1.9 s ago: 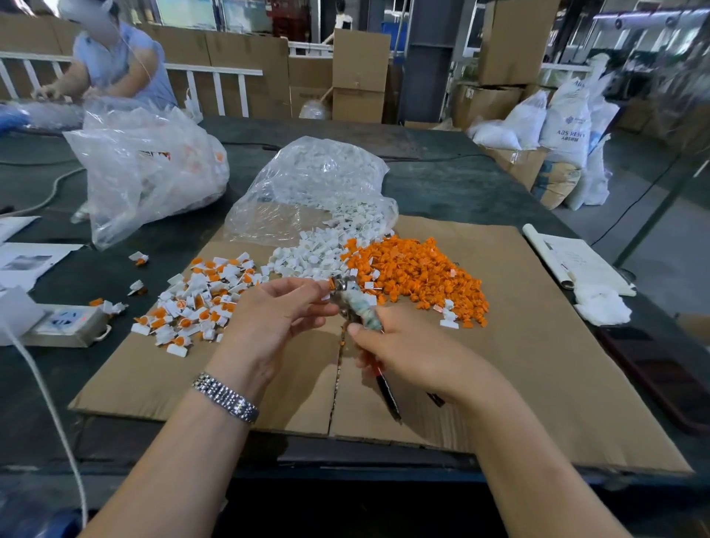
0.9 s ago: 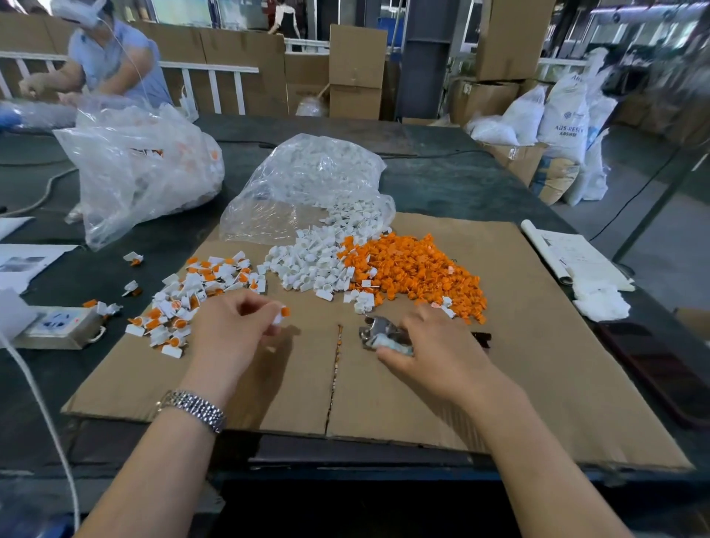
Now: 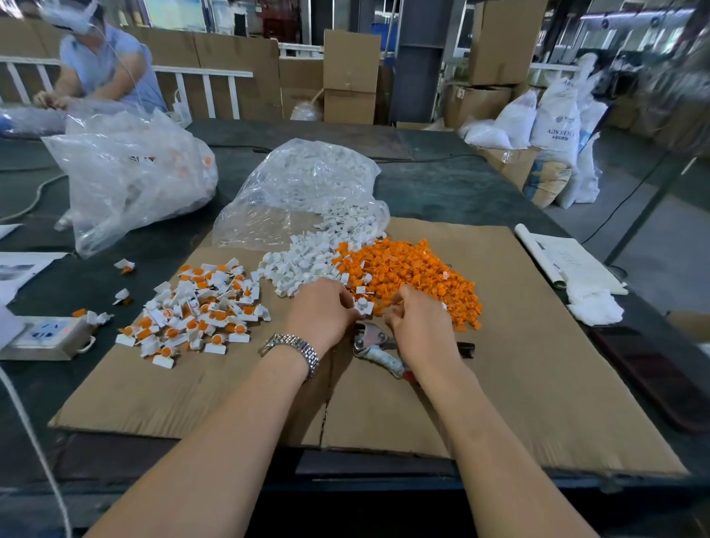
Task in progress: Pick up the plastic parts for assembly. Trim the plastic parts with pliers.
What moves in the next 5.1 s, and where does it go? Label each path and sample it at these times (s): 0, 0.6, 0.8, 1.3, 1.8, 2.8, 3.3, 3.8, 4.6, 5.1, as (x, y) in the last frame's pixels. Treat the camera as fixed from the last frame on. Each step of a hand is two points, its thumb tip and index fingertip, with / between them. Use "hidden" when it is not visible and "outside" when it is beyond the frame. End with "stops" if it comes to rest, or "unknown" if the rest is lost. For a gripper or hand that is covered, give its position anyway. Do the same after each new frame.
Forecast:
pliers with taped red and black handles: (384, 354) (384, 354) (384, 354) (384, 354) (384, 354) (384, 354) (384, 354) (384, 354) (386, 341) (395, 315)
small white plastic piece: (351, 310) (336, 314) (340, 314) (323, 316) (327, 316) (329, 321) (331, 321) (331, 326) (331, 328) (322, 313)
small orange plastic piece: (394, 303) (370, 304) (353, 301) (332, 312) (339, 315) (336, 319) (340, 321) (340, 322) (337, 320) (325, 305)
left hand: (358, 306)/(351, 304) (331, 319)/(338, 305) (332, 318)/(338, 308) (324, 317)/(340, 310) (326, 323)/(344, 314) (328, 327)/(344, 321) (328, 328)/(347, 321) (325, 321)/(334, 322) (332, 323)/(333, 320) (322, 309)/(321, 308)
right hand: (392, 308)/(394, 303) (377, 304)/(373, 304) (359, 297)/(358, 296) (337, 307)/(339, 307) (336, 322)/(341, 304) (332, 318)/(335, 316) (339, 331)/(337, 311) (337, 330)/(337, 312) (352, 349)/(365, 311) (391, 330)/(405, 341)

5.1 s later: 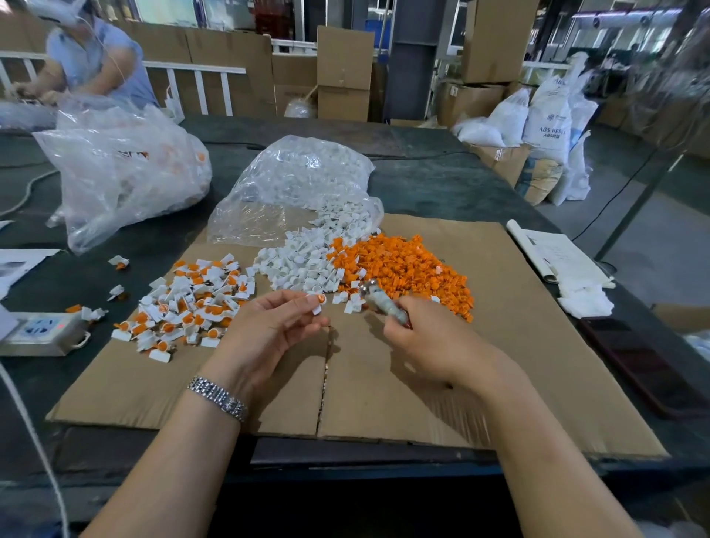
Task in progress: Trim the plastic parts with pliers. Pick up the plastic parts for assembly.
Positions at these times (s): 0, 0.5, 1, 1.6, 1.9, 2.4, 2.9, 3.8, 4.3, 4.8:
pliers with taped red and black handles: (389, 307) (353, 315) (347, 321) (366, 347) stops
small white plastic piece: hidden hidden hidden hidden (355, 297) (352, 299) (334, 294) (334, 295) (331, 291) (330, 305)
small orange plastic piece: hidden hidden hidden hidden (366, 295) (365, 305) (343, 293) (343, 295) (341, 297) (340, 307)
left hand: (318, 302)/(317, 302) (319, 289)/(314, 290) (314, 305)/(314, 306) (214, 286)/(209, 276) (361, 296)/(358, 291) (349, 302)/(345, 284) (329, 300)/(337, 289) (333, 309)/(328, 301) (327, 310)/(321, 294) (330, 309)/(333, 313)
right hand: (385, 323)/(400, 333) (342, 323)/(354, 341) (321, 322)/(345, 343) (347, 336)/(381, 334) (369, 303)/(373, 296) (371, 305)/(375, 303) (349, 291)/(345, 292) (341, 302)/(341, 289) (332, 305)/(340, 290) (337, 317)/(340, 303)

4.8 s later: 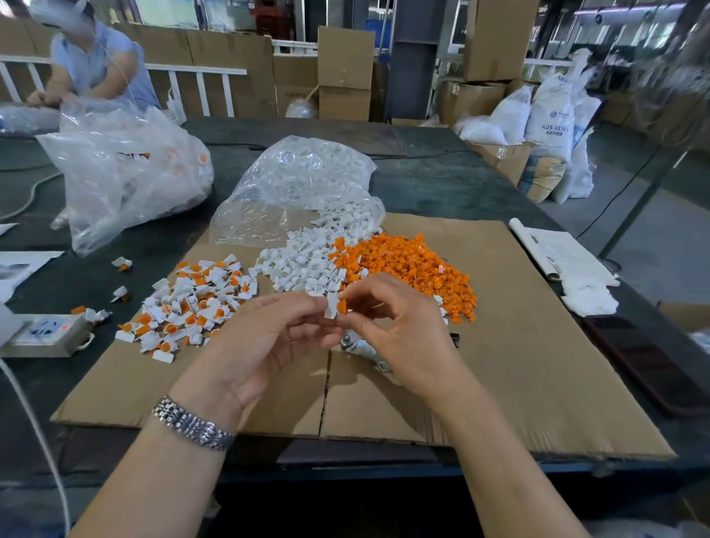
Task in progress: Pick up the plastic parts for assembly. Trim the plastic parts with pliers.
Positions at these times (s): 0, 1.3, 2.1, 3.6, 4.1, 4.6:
pliers with taped red and black handles: (365, 349) (374, 341) (336, 307) (364, 349) stops
small white plastic piece: (332, 305) (310, 294) (298, 280) (298, 305) (299, 308) (301, 302)
small orange plastic piece: (342, 306) (313, 291) (301, 277) (307, 304) stops
left hand: (332, 309)/(335, 313) (306, 294)/(307, 292) (296, 279)/(296, 284) (292, 302)/(296, 314) (296, 297)/(301, 301) (300, 316)/(306, 300)
right hand: (339, 316)/(342, 303) (383, 354)/(388, 336) (326, 322)/(327, 335) (317, 323)/(314, 295) (309, 320)/(310, 305) (313, 309)/(314, 310)

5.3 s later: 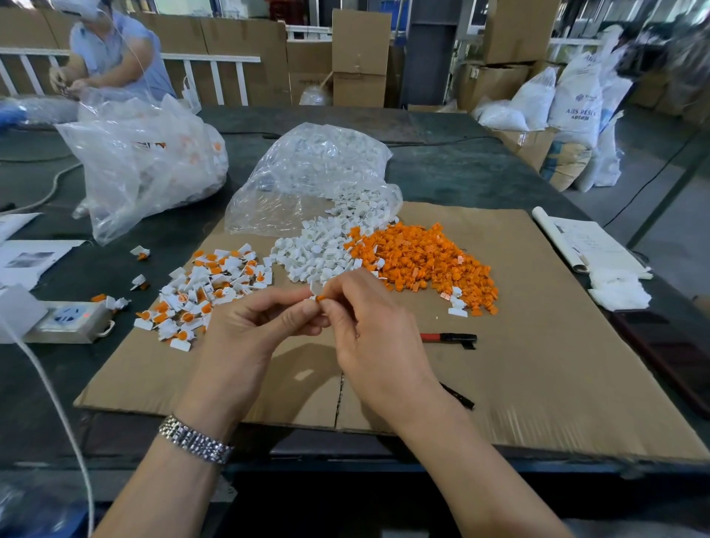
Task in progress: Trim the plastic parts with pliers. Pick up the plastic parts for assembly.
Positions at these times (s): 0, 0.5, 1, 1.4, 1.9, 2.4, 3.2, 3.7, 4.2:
small white plastic piece: (315, 291) (269, 296) hidden hidden hidden hidden hidden hidden hidden
small white plastic piece: hidden (372, 304) (374, 300) (368, 289) (339, 293) (343, 294) (346, 299) (341, 310) (336, 319)
small orange plastic piece: hidden hidden (389, 285) (393, 284) (346, 290) (351, 293) (357, 297) (350, 307) (344, 317)
left hand: (313, 307)/(314, 289) (267, 296)/(267, 287) (378, 296)/(377, 289) (365, 293)/(367, 288) (336, 305)/(337, 289) (346, 306)/(347, 284) (344, 313)/(355, 293) (340, 309)/(348, 303) (338, 321)/(336, 315)
right hand: (326, 300)/(327, 304) (403, 286)/(395, 282) (391, 288)/(393, 291) (398, 280)/(400, 282) (352, 285)/(348, 285) (354, 290)/(354, 293) (358, 305)/(355, 285) (355, 313)/(349, 296) (351, 329)/(345, 301)

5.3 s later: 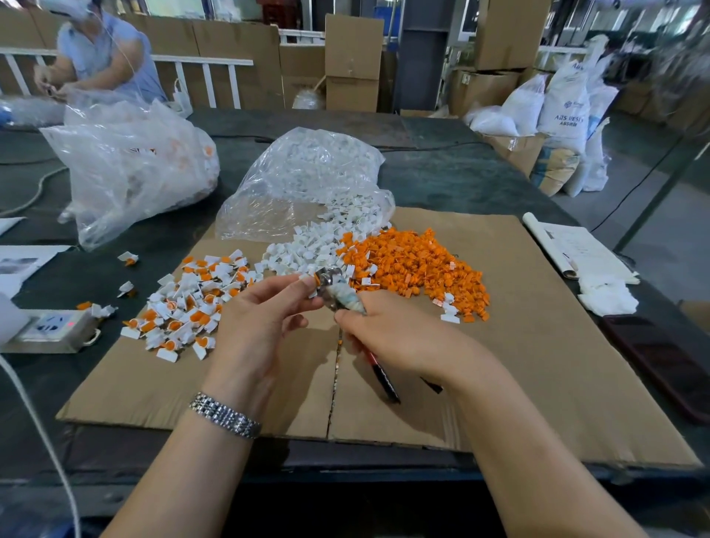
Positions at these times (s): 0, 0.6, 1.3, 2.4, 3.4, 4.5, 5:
pliers with taped red and black handles: (351, 302) (341, 301) (456, 329) stops
small white plastic piece: hidden hidden hidden (326, 303) (336, 318) (334, 310) (331, 316)
small orange plastic piece: hidden hidden hidden (355, 290) (341, 316) (344, 308) (342, 317)
left hand: (314, 281)/(309, 278) (306, 287)/(307, 289) (274, 272)/(284, 257) (334, 311)/(327, 291) (326, 333)/(336, 322) (338, 323)/(340, 300) (334, 324)/(335, 323)
right hand: (338, 309)/(347, 328) (312, 301)/(340, 338) (389, 301)/(398, 294) (363, 288)/(357, 283) (342, 315)/(338, 316) (345, 315)/(339, 292) (344, 323)/(339, 304)

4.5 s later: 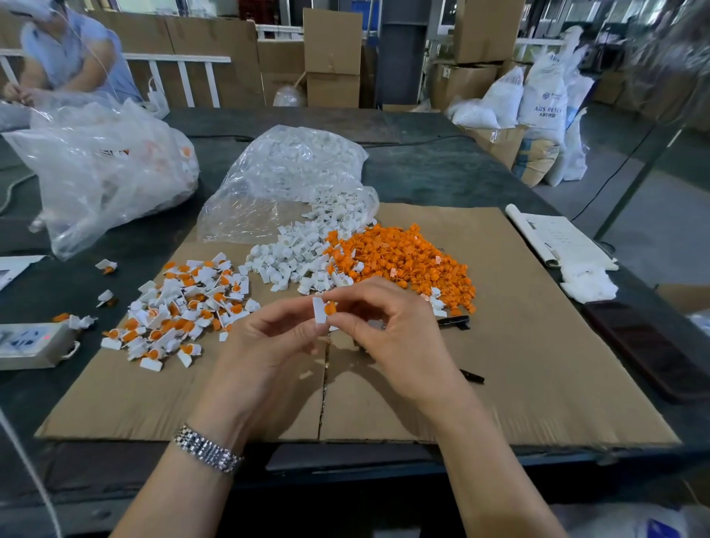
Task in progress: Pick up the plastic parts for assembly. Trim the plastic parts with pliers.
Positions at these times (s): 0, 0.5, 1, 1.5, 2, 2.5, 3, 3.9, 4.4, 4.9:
pliers with taped red and black handles: (447, 323) (447, 323) (389, 338) (399, 304) (348, 305) (341, 316) (388, 346) (445, 338) stops
small white plastic piece: (319, 311) (317, 317) (312, 325) (303, 312) (303, 295) (304, 305) (257, 306) hidden hidden hidden
small orange plastic piece: (330, 308) (328, 317) (323, 321) (309, 305) (309, 288) (308, 298) (262, 301) hidden hidden hidden
small orange plastic piece: hidden hidden hidden hidden hidden hidden hidden (379, 299) (323, 315) (335, 309)
left hand: (323, 324)/(325, 300) (320, 325)/(321, 323) (317, 330)/(316, 328) (305, 313)/(306, 313) (306, 292)/(304, 292) (304, 303)/(307, 306) (250, 294)/(252, 298) (320, 321)/(314, 319) (318, 315)/(335, 310) (323, 318)/(333, 305)
right hand: (331, 316)/(324, 293) (331, 323)/(324, 304) (371, 349)/(386, 303) (398, 318)/(413, 332) (334, 317)/(348, 340) (315, 320)/(346, 346) (374, 368)/(389, 349) (384, 289)/(385, 294) (331, 309)/(323, 306) (340, 305)/(338, 302)

